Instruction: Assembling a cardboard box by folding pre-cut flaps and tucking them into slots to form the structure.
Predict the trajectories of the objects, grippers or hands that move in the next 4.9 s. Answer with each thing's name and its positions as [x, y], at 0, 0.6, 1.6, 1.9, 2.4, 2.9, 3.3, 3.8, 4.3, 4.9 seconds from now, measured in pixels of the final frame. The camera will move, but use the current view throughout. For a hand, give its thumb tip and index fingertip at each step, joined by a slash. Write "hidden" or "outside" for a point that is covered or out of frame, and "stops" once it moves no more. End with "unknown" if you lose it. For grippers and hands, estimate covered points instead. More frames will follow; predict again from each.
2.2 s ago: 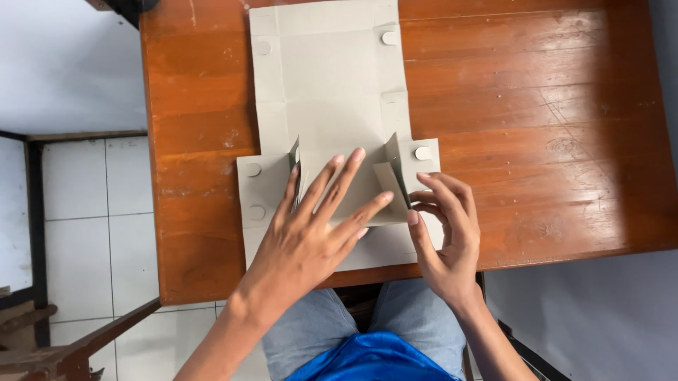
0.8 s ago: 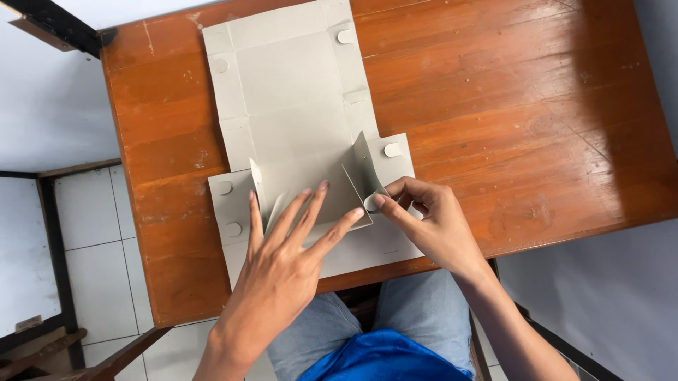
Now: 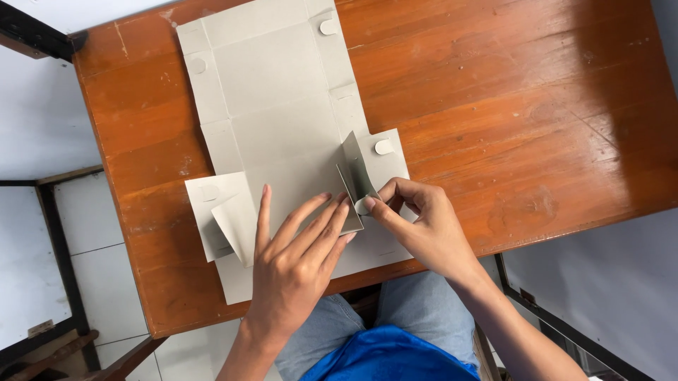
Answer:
green and beige folding cardboard box: [286, 129] [286, 130] [287, 123] [285, 125] [282, 128] [279, 131] [276, 131] [259, 147] [235, 167] [222, 167]
left hand: [349, 228]/[347, 202] [347, 221]/[354, 203] [344, 218]/[352, 195] [363, 224]/[355, 199] [356, 220]/[355, 203] [353, 221]/[348, 200] [355, 220]/[342, 204] [246, 254]/[248, 234] [192, 259]/[200, 251] [195, 247]/[195, 253]
right hand: [368, 199]/[378, 220] [369, 198]/[380, 219] [368, 197]/[381, 216] [370, 196]/[387, 218] [366, 197]/[379, 220] [376, 220]/[374, 209] [365, 229]/[358, 212] [351, 224]/[343, 210] [229, 270]/[208, 247] [241, 262]/[220, 248]

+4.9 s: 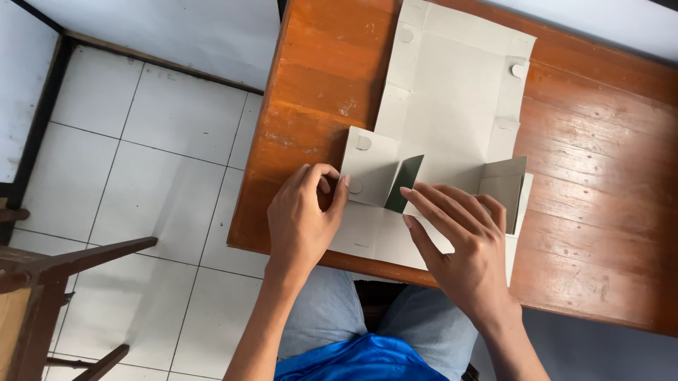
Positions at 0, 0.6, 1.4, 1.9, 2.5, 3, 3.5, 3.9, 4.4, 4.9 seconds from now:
green and beige folding cardboard box: [449, 127] [437, 127] [426, 128] [433, 125] [436, 126] [445, 124] [449, 118] [457, 116] [458, 121] [465, 121]
left hand: [346, 180]/[337, 185] [382, 181]/[378, 207] [387, 184]/[374, 209] [390, 185]/[380, 208] [396, 194]/[387, 196] [392, 196]/[390, 205] [404, 195]/[384, 210] [404, 194]/[393, 210] [401, 195]/[392, 213] [409, 197]/[392, 211]
right hand: [410, 213]/[405, 192] [409, 213]/[404, 188] [409, 215]/[406, 187] [408, 215]/[405, 187] [413, 208]/[404, 184] [411, 203]/[401, 179] [411, 198]/[414, 158] [413, 198]/[406, 137] [421, 198]/[416, 186] [411, 195]/[396, 188]

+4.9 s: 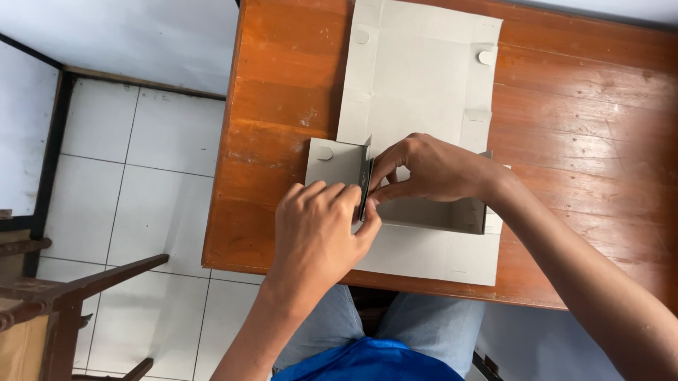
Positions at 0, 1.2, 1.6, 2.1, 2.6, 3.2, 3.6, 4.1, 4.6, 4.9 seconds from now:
green and beige folding cardboard box: [416, 122] [439, 129] [434, 125] [434, 130] [423, 138] [418, 138] [416, 136] [427, 124] [421, 122] [423, 127]
left hand: [366, 206]/[351, 221] [365, 158]/[341, 188] [400, 125]/[402, 109] [407, 122]/[405, 109] [440, 130]/[426, 102] [433, 136]/[423, 102] [434, 132]/[425, 100] [328, 124]/[333, 99] [350, 143]/[367, 109] [374, 125]/[388, 120]
right hand: [373, 202]/[360, 195] [502, 171]/[497, 207] [491, 157]/[498, 136] [501, 154]/[473, 121] [493, 158]/[456, 135] [502, 169]/[480, 164] [496, 174]/[487, 174] [421, 158]/[390, 127] [409, 167]/[372, 136] [417, 176]/[376, 157]

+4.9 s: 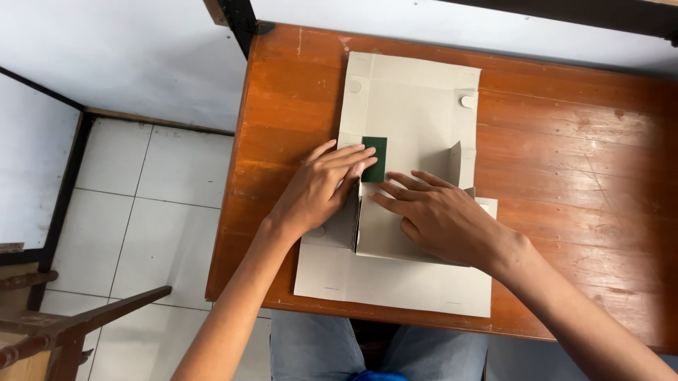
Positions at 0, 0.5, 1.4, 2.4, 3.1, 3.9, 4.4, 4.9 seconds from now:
green and beige folding cardboard box: [409, 169] [413, 172] [409, 175] [407, 174] [407, 171] [409, 168] [414, 167] [424, 177]
left hand: [364, 169]/[377, 163] [359, 183]/[372, 172] [347, 134]/[343, 118] [381, 120]/[374, 131] [381, 118]/[388, 84] [372, 79]/[362, 71] [372, 110]/[363, 107] [415, 173]/[383, 88]
right hand: [405, 214]/[368, 197] [405, 208]/[373, 192] [492, 147]/[490, 133] [474, 156]/[443, 134] [444, 129]/[443, 91] [482, 95]/[483, 86] [466, 120]/[470, 134] [470, 159]/[484, 126]

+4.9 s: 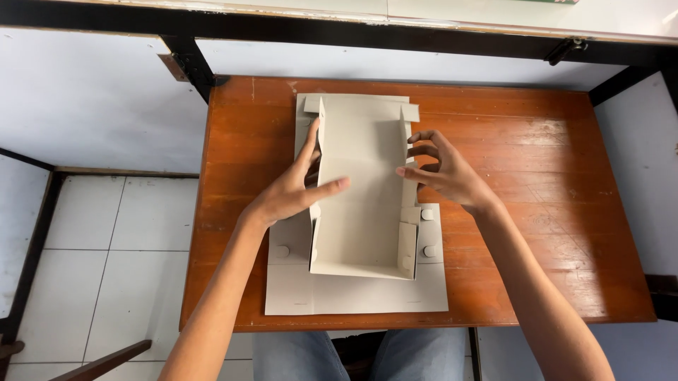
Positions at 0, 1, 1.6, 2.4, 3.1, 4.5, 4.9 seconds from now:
green and beige folding cardboard box: [363, 188] [363, 185] [364, 189] [367, 204] stops
left hand: [348, 184]/[317, 118] [324, 216]/[319, 137] [311, 212]/[320, 160] [385, 286]/[378, 193] [395, 269]/[415, 212] [399, 267]/[419, 210] [400, 266]/[407, 215]
right hand: [402, 169]/[412, 141] [400, 175]/[417, 150] [403, 183]/[419, 157] [408, 212]/[421, 197] [421, 213]/[420, 225] [420, 212]/[425, 230] [417, 213]/[419, 226]

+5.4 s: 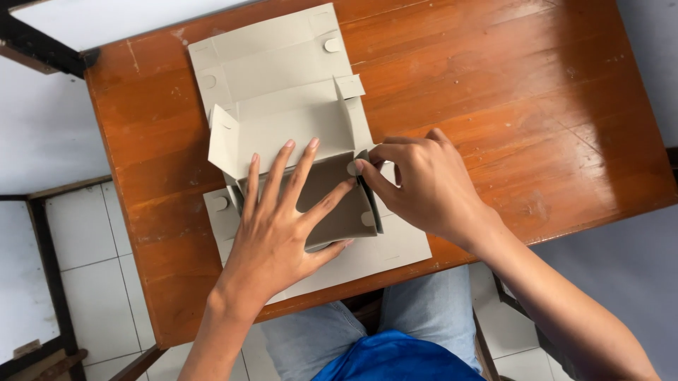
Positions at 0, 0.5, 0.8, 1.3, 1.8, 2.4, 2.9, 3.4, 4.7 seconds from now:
green and beige folding cardboard box: [297, 167] [296, 172] [296, 168] [298, 165] [300, 165] [301, 165] [289, 179] [298, 191] [294, 196]
left hand: [354, 237]/[356, 175] [350, 241]/[348, 181] [349, 240]/[347, 182] [348, 237]/[345, 180] [343, 238]/[325, 205] [348, 238]/[323, 205] [212, 224]/[207, 207] [233, 216]/[234, 214] [219, 194]/[233, 213]
right hand: [357, 162]/[370, 176] [366, 191]/[368, 180] [362, 177]/[380, 185] [363, 175]/[377, 185] [355, 170]/[375, 177] [361, 164]/[392, 191] [331, 155]/[359, 165] [240, 186]/[228, 192] [239, 186]/[240, 185]

